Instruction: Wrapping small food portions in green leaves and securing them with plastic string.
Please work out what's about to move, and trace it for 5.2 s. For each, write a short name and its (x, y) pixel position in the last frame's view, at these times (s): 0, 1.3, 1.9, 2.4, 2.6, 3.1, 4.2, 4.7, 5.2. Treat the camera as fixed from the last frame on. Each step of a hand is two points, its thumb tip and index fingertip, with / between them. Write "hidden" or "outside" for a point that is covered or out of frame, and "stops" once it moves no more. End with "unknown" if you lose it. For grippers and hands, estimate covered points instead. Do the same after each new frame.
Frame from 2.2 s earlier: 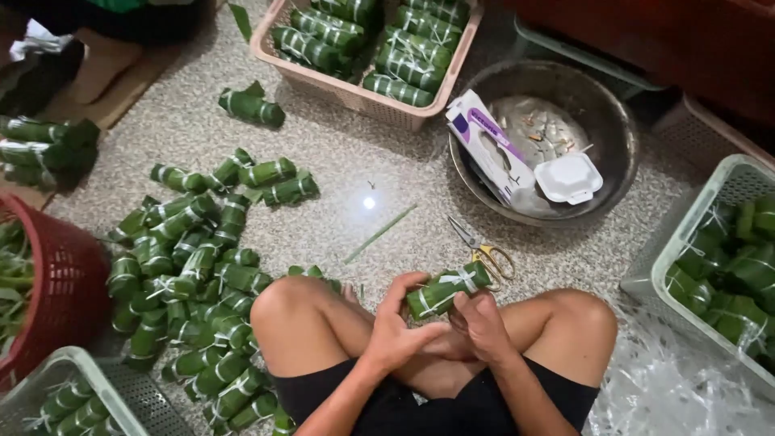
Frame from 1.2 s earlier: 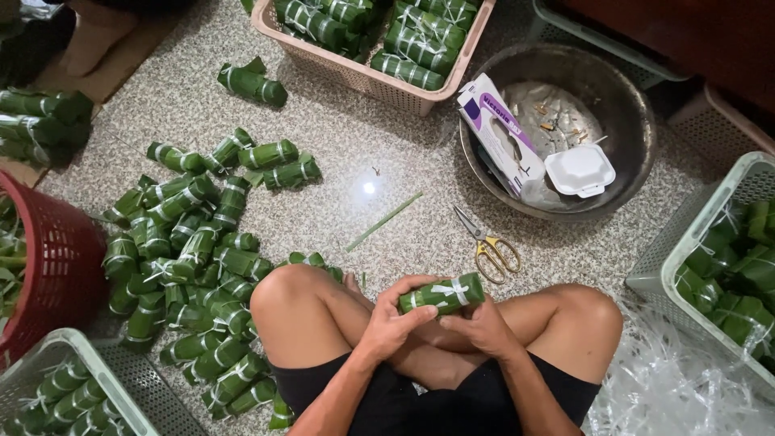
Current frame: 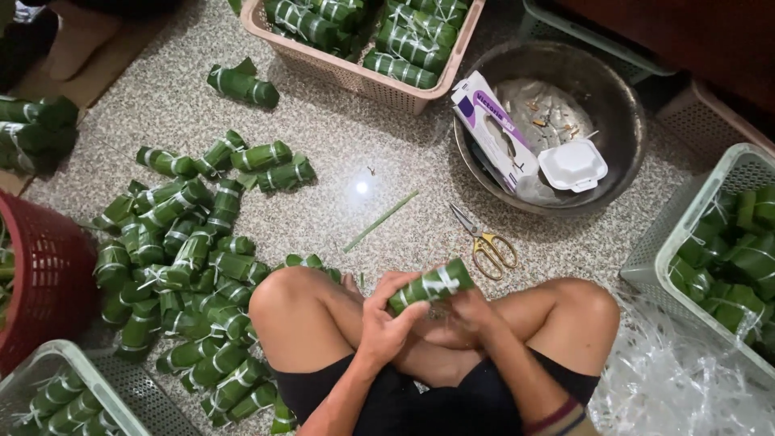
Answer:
green leaf-wrapped roll: (430, 287) (439, 279) (426, 258) (436, 249) (436, 248) stops
white plastic string: (438, 288) (428, 273) (419, 260) (438, 248) (440, 249) (449, 249) (440, 251) stops
left hand: (424, 307)/(421, 276) (422, 233)/(425, 235) (399, 233)/(402, 235) (438, 252)/(443, 254) (440, 256)/(438, 252) (443, 261)/(445, 257) (440, 258)/(442, 254) stops
right hand: (437, 296)/(434, 272) (429, 296)/(437, 279) (418, 278)/(435, 286) (439, 254)/(448, 268) (446, 263)/(448, 270) (463, 236)/(455, 240) (443, 262)/(451, 267) (440, 255)/(441, 257) (444, 253)/(445, 258)

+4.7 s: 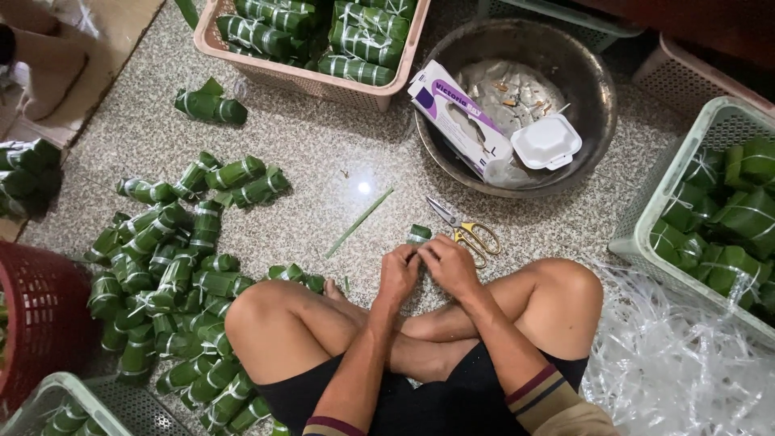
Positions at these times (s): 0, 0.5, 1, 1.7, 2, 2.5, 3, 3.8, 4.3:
green leaf-wrapped roll: (418, 240) (419, 241) (417, 243) (420, 251) stops
left hand: (422, 253)/(428, 251) (420, 252)/(422, 248) (419, 264)/(419, 261) (420, 256)/(417, 255) (415, 256)/(413, 254) (409, 260)/(411, 259) (413, 260)/(417, 257) stops
right hand: (420, 253)/(422, 254) (426, 250)/(428, 254) (422, 253)/(429, 252) (429, 251)/(434, 253) (434, 255)/(444, 262) (423, 252)/(426, 262) (427, 254)/(436, 259) (430, 252)/(437, 257) (430, 251)/(425, 244)

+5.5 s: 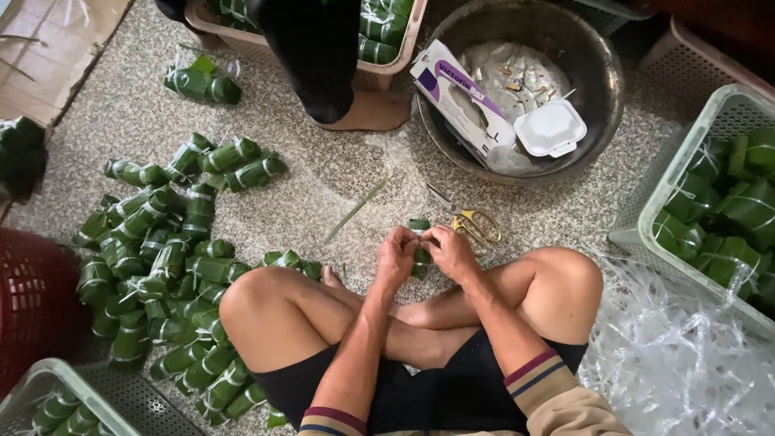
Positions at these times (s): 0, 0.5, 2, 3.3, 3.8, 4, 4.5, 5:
green leaf-wrapped roll: (419, 245) (418, 240) (417, 237) (232, 316) outside outside outside outside
left hand: (419, 244)/(418, 241) (418, 247)/(416, 241) (419, 248)/(415, 250) (244, 306)/(254, 307) outside outside outside outside
right hand: (422, 245)/(421, 242) (420, 248)/(424, 247) (423, 245)/(419, 248) (462, 218)/(454, 219) (450, 221)/(447, 221) (451, 221)/(447, 221) (453, 229)/(451, 229) (452, 236)/(448, 234)

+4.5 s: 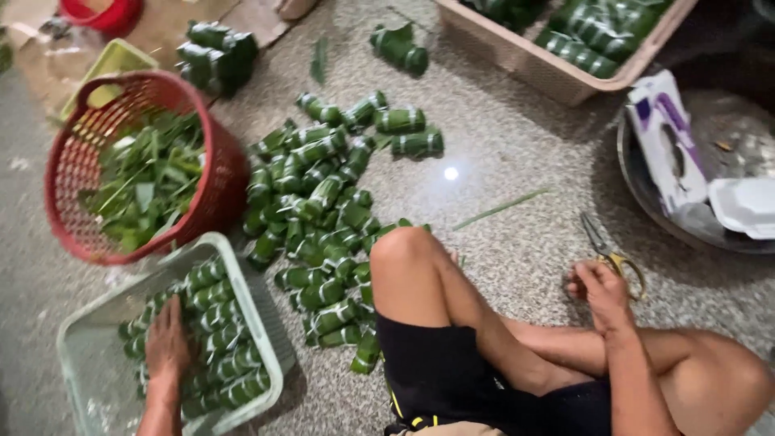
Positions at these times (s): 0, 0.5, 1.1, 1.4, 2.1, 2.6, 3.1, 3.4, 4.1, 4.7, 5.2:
white plastic string: hidden hidden hidden hidden hidden outside outside (717, 351) (732, 322) (696, 325) (654, 336)
left hand: (190, 339)/(173, 297) (186, 301)/(160, 310) unknown
right hand: (582, 269)/(578, 268) (577, 275)/(572, 272) (575, 274)/(572, 275) (580, 270)/(578, 271) (637, 253)/(639, 254) outside outside outside (747, 299)/(737, 300) outside outside

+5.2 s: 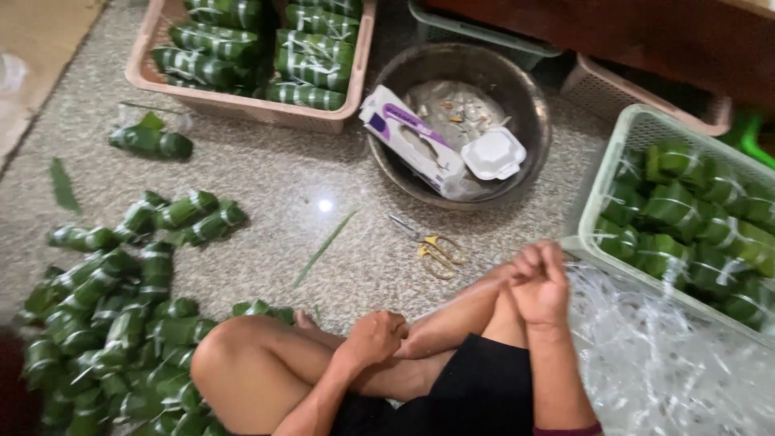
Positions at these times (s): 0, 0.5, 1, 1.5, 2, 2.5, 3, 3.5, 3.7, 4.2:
green leaf-wrapped roll: (216, 224) (229, 215) (278, 226) (405, 284) (425, 300) (401, 289) (408, 296) (375, 271) (385, 281) (401, 303)
white plastic string: (466, 294) (513, 325) (486, 318) (419, 339) (437, 340) (432, 322) (426, 340) (408, 302) (411, 308) (411, 294)
left hand: (400, 332)/(396, 338) (231, 230)/(226, 214) (300, 242)/(288, 227) (414, 311)/(393, 264) (417, 312)/(416, 296) (400, 302)/(399, 284) (407, 312)/(404, 284) (384, 291)/(377, 263) (397, 301)/(387, 270) (410, 321)/(402, 289)
right hand: (547, 252)/(550, 258) (552, 260)/(546, 264) (514, 245)/(512, 246) (416, 278)/(403, 262) (450, 292)/(418, 274) (423, 268)/(413, 270) (415, 296)/(406, 297) (423, 330)/(411, 329) (430, 336)/(421, 326) (402, 274)/(404, 284)

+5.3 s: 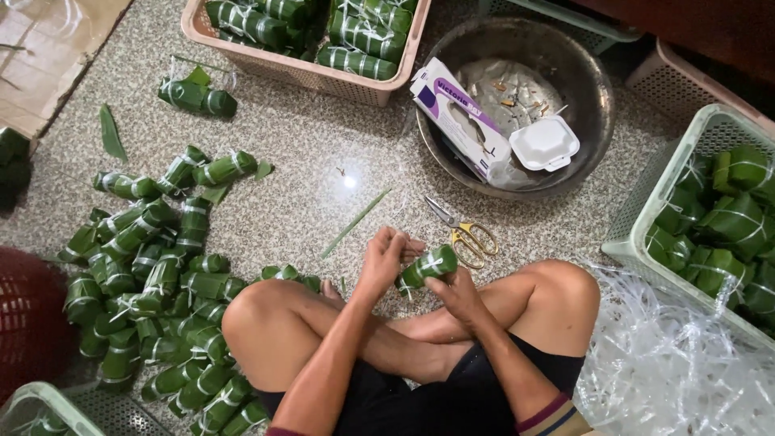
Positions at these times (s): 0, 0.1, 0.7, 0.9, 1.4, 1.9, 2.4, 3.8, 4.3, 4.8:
green leaf-wrapped roll: (427, 268) (422, 267) (433, 251) (434, 249) (436, 251) (413, 262) (407, 253) (421, 244) (424, 242) (419, 249)
white plastic string: (419, 268) (413, 266) (427, 251) (427, 248) (430, 250) (405, 258) (400, 255) (421, 246) stops
left hand: (401, 234)/(406, 240) (399, 234)/(405, 238) (405, 237)/(411, 244) (407, 239)/(412, 246) (406, 239)/(413, 245) (393, 226)/(399, 233) (379, 227)/(380, 232) (423, 262)/(424, 255) (424, 255)/(425, 253) (421, 253)/(415, 254)
right hand: (418, 276)/(425, 284) (410, 281)/(419, 288) (444, 244)/(448, 281) (443, 248)/(444, 283) (436, 253)/(446, 283) (397, 281)/(416, 291) (388, 275)/(409, 285) (427, 255)/(427, 255) (431, 254)/(428, 246) (427, 262)/(425, 266)

